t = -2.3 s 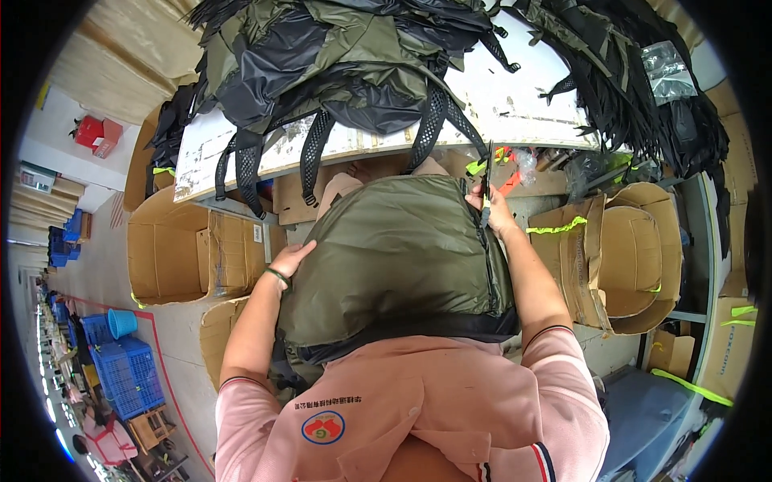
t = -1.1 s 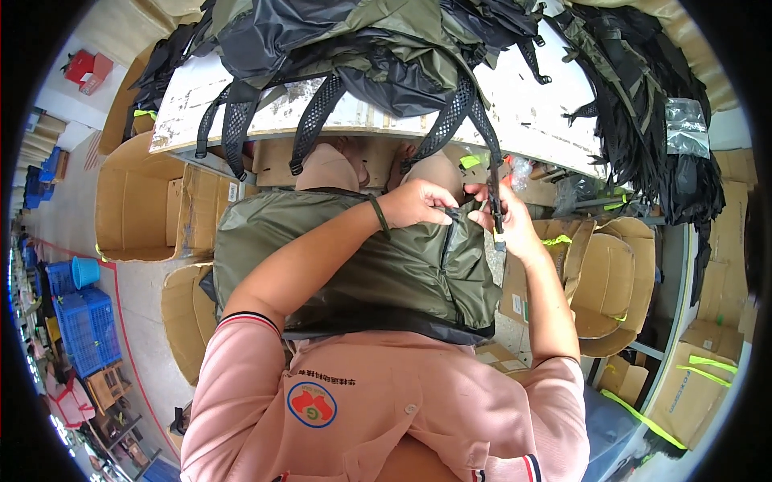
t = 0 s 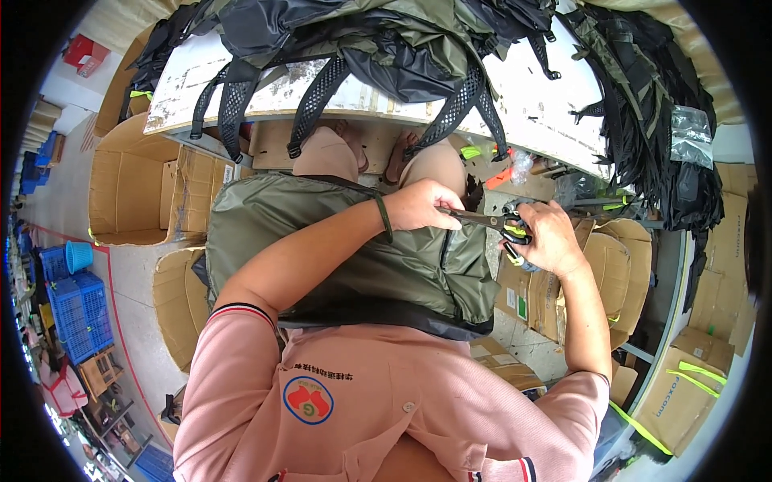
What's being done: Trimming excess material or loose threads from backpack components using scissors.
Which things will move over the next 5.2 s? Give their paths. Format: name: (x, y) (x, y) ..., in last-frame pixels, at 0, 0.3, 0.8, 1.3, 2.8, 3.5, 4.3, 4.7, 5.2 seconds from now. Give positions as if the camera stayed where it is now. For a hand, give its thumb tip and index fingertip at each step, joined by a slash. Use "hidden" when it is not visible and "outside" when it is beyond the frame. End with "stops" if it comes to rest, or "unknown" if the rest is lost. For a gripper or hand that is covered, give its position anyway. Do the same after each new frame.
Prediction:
black-handled scissors: (497, 223) (500, 224) (476, 200) (465, 174) (363, 174) (396, 185) (300, 167) (302, 161) (304, 162)
olive and black backpack: (352, 253) (352, 254) (343, 257) (335, 248) hidden (318, 247) (305, 257) stops
left hand: (459, 231)/(463, 225) (459, 231)/(464, 225) (437, 222)/(445, 204) (296, 196)/(297, 179) unknown
right hand: (508, 245)/(528, 226) (510, 246)/(531, 229) (465, 223)/(473, 201) (454, 193)/(472, 171) (377, 198)/(391, 170) (391, 202)/(408, 186) (318, 196)/(331, 155) (321, 190)/(334, 149) (325, 187)/(339, 147)

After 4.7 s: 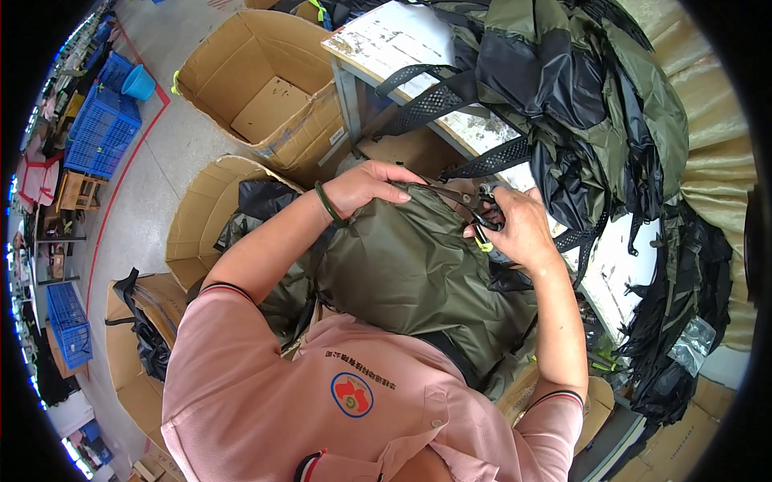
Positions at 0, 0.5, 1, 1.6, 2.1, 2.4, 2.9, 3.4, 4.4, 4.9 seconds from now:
black-handled scissors: (469, 201) (468, 202) (482, 211) (506, 383) (488, 380) (528, 383) (526, 387) (528, 391) (512, 381) (528, 396)
olive and black backpack: (416, 275) (417, 276) (423, 272) (465, 284) (463, 270) (477, 275) (471, 275) (471, 278) (459, 275) (472, 284)
left hand: (407, 201)/(425, 189) (407, 202)/(426, 190) (413, 192)/(432, 179) (476, 303)/(487, 300) (467, 360)/(469, 355) (503, 344)/(499, 342) (492, 359)/(489, 350) (486, 379)/(499, 372) (489, 374)/(488, 370) (512, 366)/(507, 365)
right hand: (468, 235)/(498, 213) (471, 234)/(501, 214) (487, 236)/(512, 223) (492, 390)/(503, 383) (476, 385)/(487, 383) (502, 381)/(521, 376) (510, 388)/(523, 384) (509, 393)/(525, 391) (493, 388)/(506, 382) (518, 416)/(541, 410)

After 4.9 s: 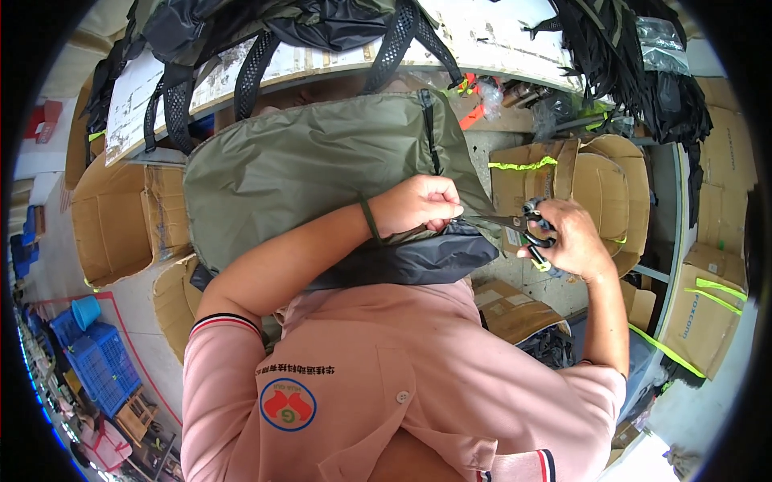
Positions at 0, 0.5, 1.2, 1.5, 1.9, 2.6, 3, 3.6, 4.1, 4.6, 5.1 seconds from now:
black-handled scissors: (517, 224) (515, 226) (510, 227) (511, 228) (504, 209) (450, 219) (478, 199) (437, 174) (366, 206) (358, 193) (539, 112)
olive and black backpack: (335, 183) (334, 185) (334, 188) (334, 187) (326, 205) (305, 197) (305, 197) (297, 197) (289, 195) (267, 192) (297, 198)
left hand: (462, 213)/(457, 216) (465, 218)/(461, 219) (464, 220)/(461, 221) (466, 221)/(463, 222) (368, 152)/(367, 145) (265, 270)/(259, 249) (261, 251)/(258, 236) (254, 233)/(255, 226) (205, 259)/(212, 267) (193, 230)/(191, 222) unknown
right hand: (526, 253)/(546, 228) (532, 253)/(547, 226) (530, 250)/(541, 228) (534, 246)/(545, 232) (499, 233)/(512, 215) (459, 233)/(453, 219) (489, 214)/(477, 196) (437, 196)/(433, 180) (368, 226)/(366, 209) (363, 214)/(360, 195) (439, 115)/(458, 86)

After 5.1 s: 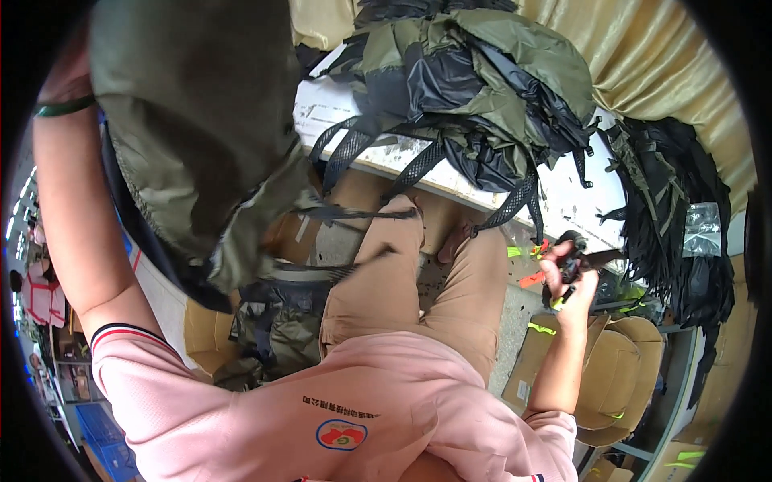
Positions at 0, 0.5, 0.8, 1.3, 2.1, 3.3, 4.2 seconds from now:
black-handled scissors: (579, 261) (568, 291) (515, 307) (538, 269) (554, 311) (556, 320) (543, 279)
olive and black backpack: (408, 271) (442, 288) (437, 287) (427, 279) (429, 285) (428, 287) (412, 284)
right hand: (524, 251)/(539, 237) (528, 303)/(550, 279) (516, 306)/(530, 291) (517, 287)/(525, 283) (568, 330)/(581, 308) (567, 338)/(585, 322) (529, 307)/(540, 301)

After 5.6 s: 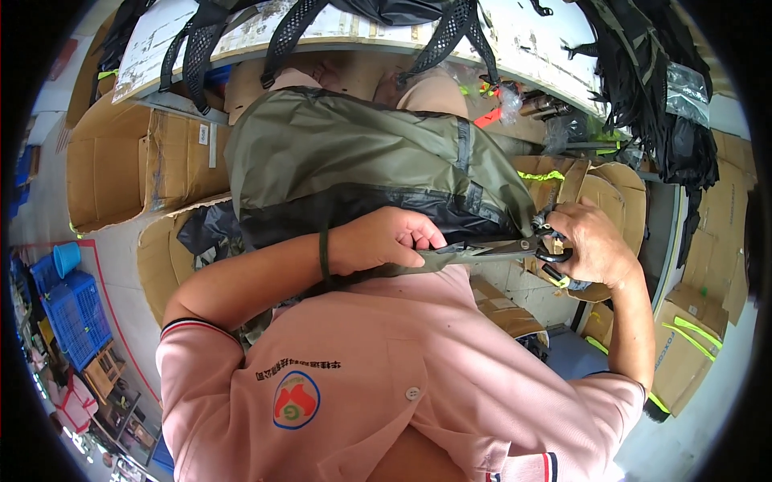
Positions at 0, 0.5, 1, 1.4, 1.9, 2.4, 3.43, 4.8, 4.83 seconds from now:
black-handled scissors: (527, 246) (518, 247) (515, 250) (515, 252) (510, 253) (504, 253) (493, 256) (519, 115) (517, 113)
olive and black backpack: (368, 181) (367, 181) (370, 182) (370, 183) (370, 182) (369, 182) (368, 181) (361, 151) (360, 149)
left hand: (422, 269)/(441, 254) (424, 268)/(441, 254) (448, 252)/(447, 249) stops
right hand: (554, 265)/(559, 236) (538, 264)/(551, 243) (534, 269)/(547, 247) (532, 271)/(545, 250) (526, 272)/(542, 251) (524, 274)/(540, 251) (517, 273)/(528, 252) (519, 133)/(525, 128) (518, 134)/(522, 129)

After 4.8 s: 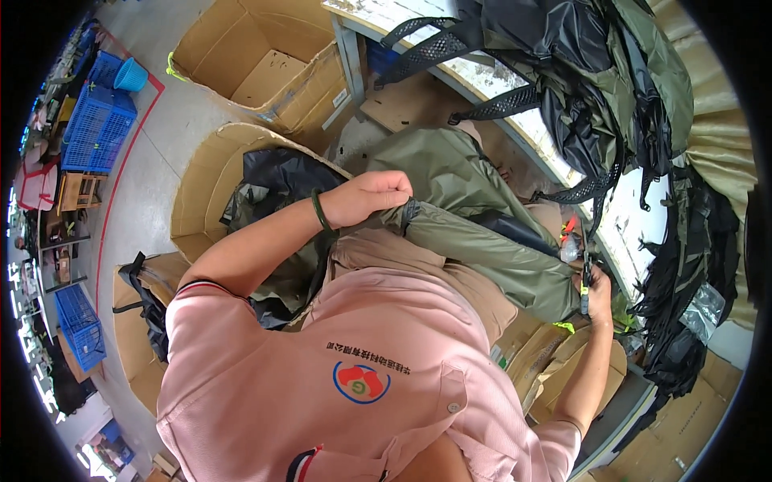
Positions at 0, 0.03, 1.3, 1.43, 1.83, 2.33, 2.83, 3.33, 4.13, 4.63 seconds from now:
black-handled scissors: (586, 268) (586, 265) (587, 228) (569, 221) (533, 225) (532, 221) (612, 348) (581, 288) (580, 256) (582, 272)
olive and black backpack: (464, 217) (465, 215) (285, 225) (290, 210) stops
olive and black backpack: hidden hidden (644, 62) (644, 62) (644, 62) (666, 88) (724, 207) (446, 227) (437, 236) (439, 245)
left hand: (408, 198)/(405, 207) (407, 196)/(405, 205) (222, 287)/(223, 283) (227, 282)/(220, 273) outside unknown
right hand: (578, 280)/(584, 279) (577, 280)/(582, 278) (569, 228)/(578, 234) (553, 215)/(561, 223) (521, 219)/(530, 224) (523, 211)/(529, 218) (618, 327)/(611, 327) (561, 284)/(570, 283) (559, 257)/(569, 253) (564, 275)/(572, 272)

